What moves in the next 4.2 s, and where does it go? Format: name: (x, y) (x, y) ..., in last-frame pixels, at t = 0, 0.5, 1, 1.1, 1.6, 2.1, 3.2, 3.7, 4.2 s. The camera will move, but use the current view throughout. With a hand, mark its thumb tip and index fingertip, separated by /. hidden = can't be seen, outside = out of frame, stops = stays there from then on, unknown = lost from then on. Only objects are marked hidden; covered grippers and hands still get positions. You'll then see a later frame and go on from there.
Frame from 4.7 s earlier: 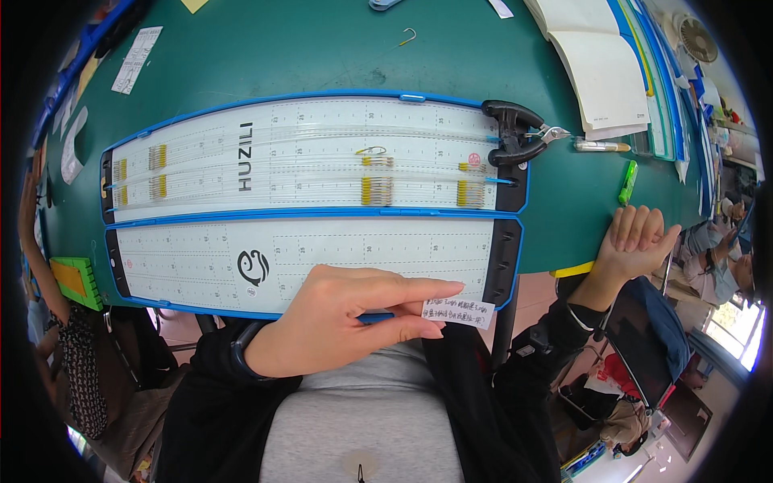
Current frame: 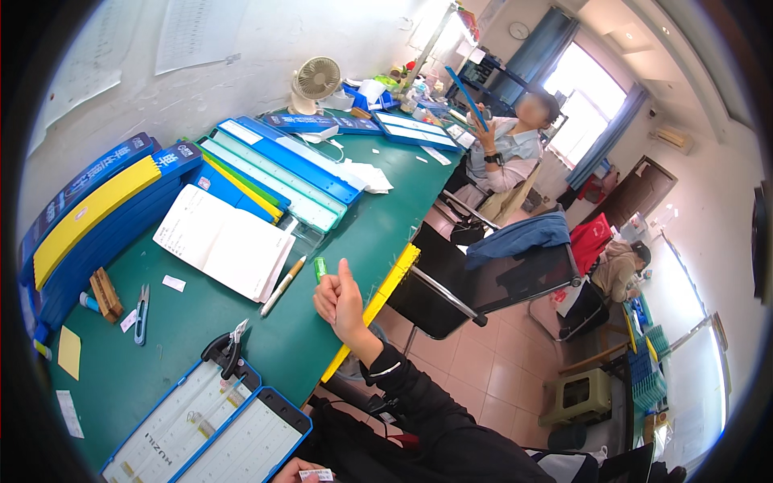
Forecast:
small white handwritten paper label: hidden (284, 453) (266, 442) (261, 443) (256, 452) (254, 455) hidden (253, 442) (266, 447)
blue foam board with fishing hooks: (466, 98) (466, 98) (466, 98) (466, 98) (466, 98) (466, 98) (410, 143) (428, 158) (467, 198)
right hand: (349, 260)/(339, 300) (351, 254)/(338, 288) (549, 176)/(544, 151) (585, 194)/(588, 202) (494, 165)/(471, 164) (437, 170)/(434, 184) (432, 171)/(435, 176) (455, 184)/(451, 186) (460, 254)/(449, 252)

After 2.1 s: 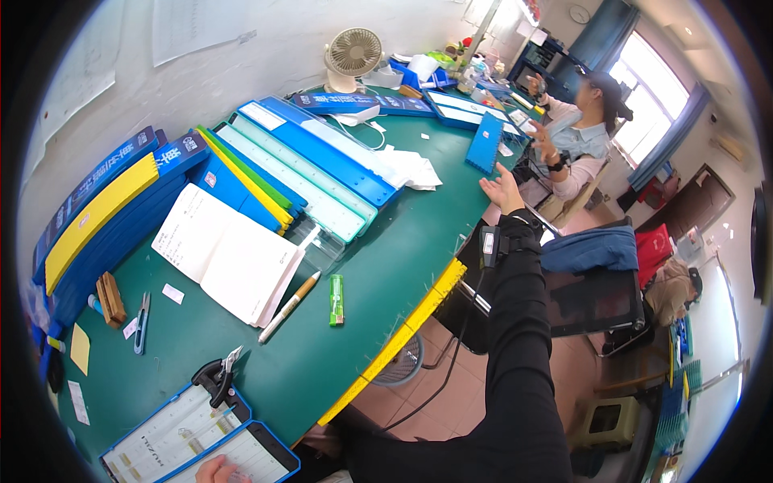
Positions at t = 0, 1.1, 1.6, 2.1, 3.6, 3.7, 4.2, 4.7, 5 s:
blue foam board with fishing hooks: (486, 141) (494, 141) (509, 162) (543, 237) (474, 285) (472, 299) (557, 230) (638, 264) (646, 280)
digital thickness gauge: hidden hidden hidden hidden hidden (569, 185) (611, 227) (664, 295) (590, 315)
left hand: (244, 480)/(230, 465) outside/(236, 471) outside/(231, 481) (416, 423)/(409, 386) (367, 400)/(367, 366) (378, 403)/(376, 373) (460, 296)/(457, 262) (561, 288)/(569, 281) (576, 305)/(578, 290)
right hand: (500, 163)/(497, 178) (495, 162)/(499, 168) (522, 186)/(517, 188) (516, 307)/(502, 300) (580, 177)/(563, 177) (578, 178)/(559, 177) (599, 218)/(596, 212) (651, 291)/(650, 278) (554, 318)/(569, 297)

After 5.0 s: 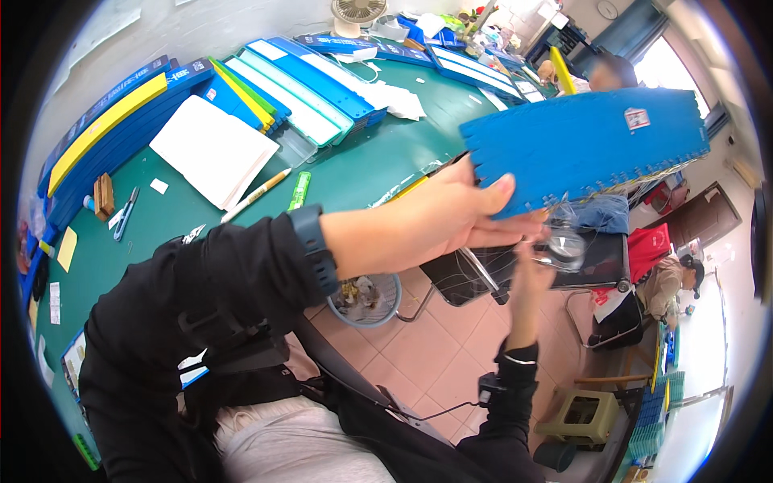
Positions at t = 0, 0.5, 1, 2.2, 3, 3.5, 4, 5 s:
blue foam board with fishing hooks: (598, 141) (567, 118) (568, 116) hidden hidden hidden hidden hidden
digital thickness gauge: (562, 245) (465, 185) (535, 189) (540, 189) (346, 174) (304, 187) stops
left hand: (516, 168)/(528, 173) (510, 126)/(507, 124) (508, 120)/(502, 121) unknown
right hand: (522, 246)/(540, 227) (439, 163)/(492, 164) (516, 182)/(547, 192) (527, 277)/(513, 155) (335, 210)/(355, 167) (204, 370)/(165, 362) (155, 233)/(149, 233) (79, 294)/(65, 261)

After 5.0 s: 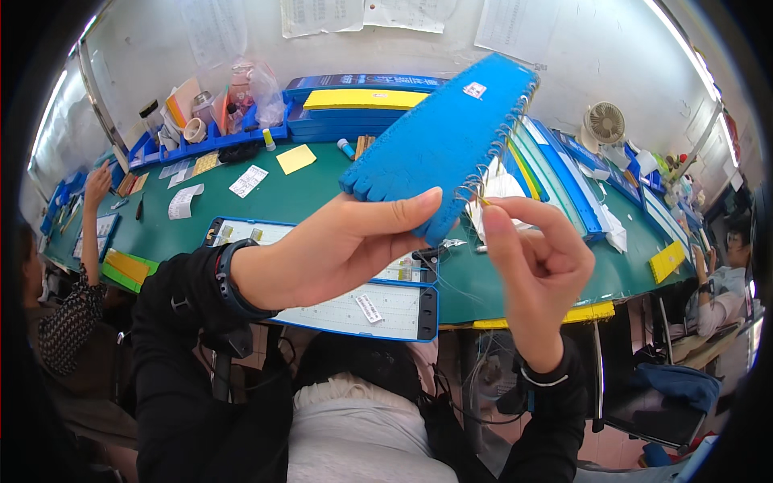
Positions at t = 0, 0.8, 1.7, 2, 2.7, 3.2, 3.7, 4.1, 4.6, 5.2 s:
blue foam board with fishing hooks: (449, 130) (483, 159) (483, 183) (477, 184) (461, 174) (490, 176) (481, 181) (448, 164) (444, 174) (443, 181)
digital thickness gauge: (564, 266) (564, 266) (560, 268) (588, 267) (551, 291) (587, 273) (602, 291) (570, 232) (565, 246) (571, 258)
left hand: (433, 188)/(448, 177) (419, 208)/(440, 215) (365, 308)/(377, 229) (360, 298)/(379, 233) (358, 263)/(384, 240) (370, 259)/(411, 239) (424, 233)/(456, 225) (423, 255)/(456, 233) (407, 280)/(447, 255) (410, 288)/(444, 268)
right hand: (480, 228)/(491, 203) (446, 274)/(463, 264) (570, 285)/(575, 279) (614, 272)/(603, 288) (549, 318)/(583, 319) (665, 294)/(617, 316) (657, 285)/(637, 248) (637, 263)/(594, 300) (641, 271)/(593, 304) (667, 293)/(595, 316)

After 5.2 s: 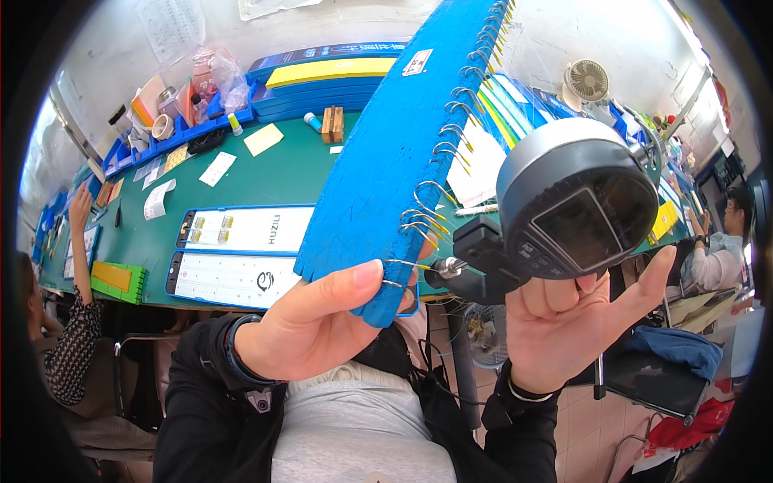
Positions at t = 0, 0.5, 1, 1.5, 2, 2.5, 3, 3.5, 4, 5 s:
blue foam board with fishing hooks: (393, 135) (403, 129) (409, 132) (400, 127) (420, 140) (423, 151) (418, 151) (419, 151) (416, 155) (412, 162)
digital thickness gauge: (559, 217) (532, 214) (528, 216) (615, 233) (626, 151) (619, 142) (619, 152) (631, 163) (635, 163) (641, 178)
left hand: (361, 262)/(405, 235) (362, 258)/(397, 232) (369, 259)/(402, 225) (350, 273)/(394, 244) (359, 353)/(401, 313) (370, 368)/(402, 322) (358, 370)/(388, 334) (352, 378)/(383, 333) (349, 381)/(385, 334) (324, 382)/(385, 320)
right hand: (671, 258)/(591, 285) (660, 246)/(585, 276) (658, 245)/(582, 278) (662, 248)/(623, 283) (682, 205)/(643, 240) (682, 201)/(638, 237) (689, 208)/(638, 249) (695, 222)/(643, 257) (696, 225)/(647, 254) (714, 259)/(643, 272)

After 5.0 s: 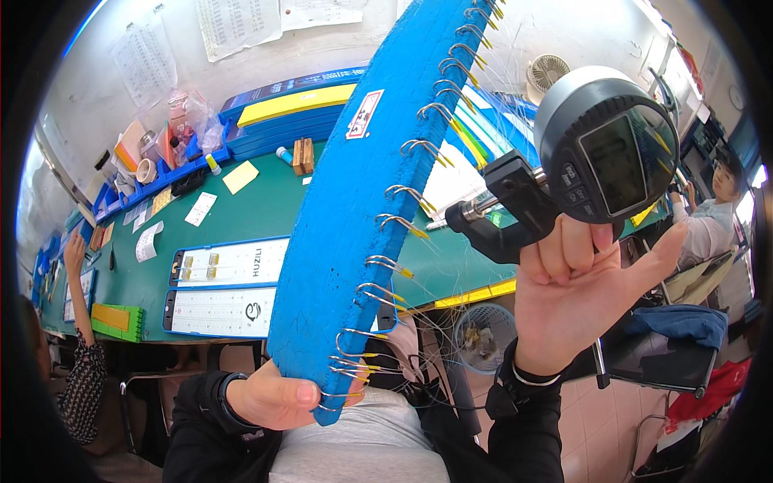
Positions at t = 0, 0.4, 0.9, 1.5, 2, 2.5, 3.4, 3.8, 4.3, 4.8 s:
blue foam board with fishing hooks: (359, 188) (351, 187) (356, 177) (388, 182) (430, 182) (385, 160) (348, 168) (371, 185) (346, 185) (406, 222)
digital thickness gauge: (586, 163) (569, 159) (562, 155) (562, 181) (556, 218) (545, 213) hidden hidden (556, 221) (597, 134)
left hand: (298, 393)/(355, 336) (295, 394)/(349, 343) (321, 383)/(352, 351) (345, 364)/(382, 315) (363, 319)/(397, 290) (277, 316)/(313, 290) (251, 291)/(286, 272) (249, 313)/(287, 293) (205, 350)/(235, 345) (252, 362)/(289, 340)
right hand: (685, 229)/(601, 258) (677, 220)/(595, 257) (661, 212)/(590, 235) (632, 213)/(585, 243) (613, 213)/(568, 248) (574, 226)/(530, 243) (561, 208)/(544, 217) (564, 190)/(533, 187) (597, 253)/(553, 265) (581, 184)/(600, 177)

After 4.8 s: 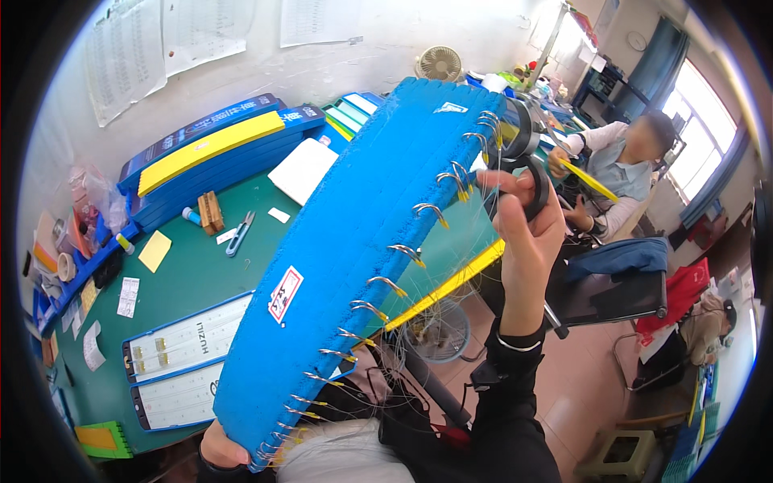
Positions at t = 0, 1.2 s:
blue foam board with fishing hooks: (332, 260) (305, 354)
digital thickness gauge: (513, 142) (519, 191)
left hand: (247, 443)/(266, 408) (204, 458)/(197, 396)
right hand: (504, 196)/(519, 181) (522, 232)/(522, 211)

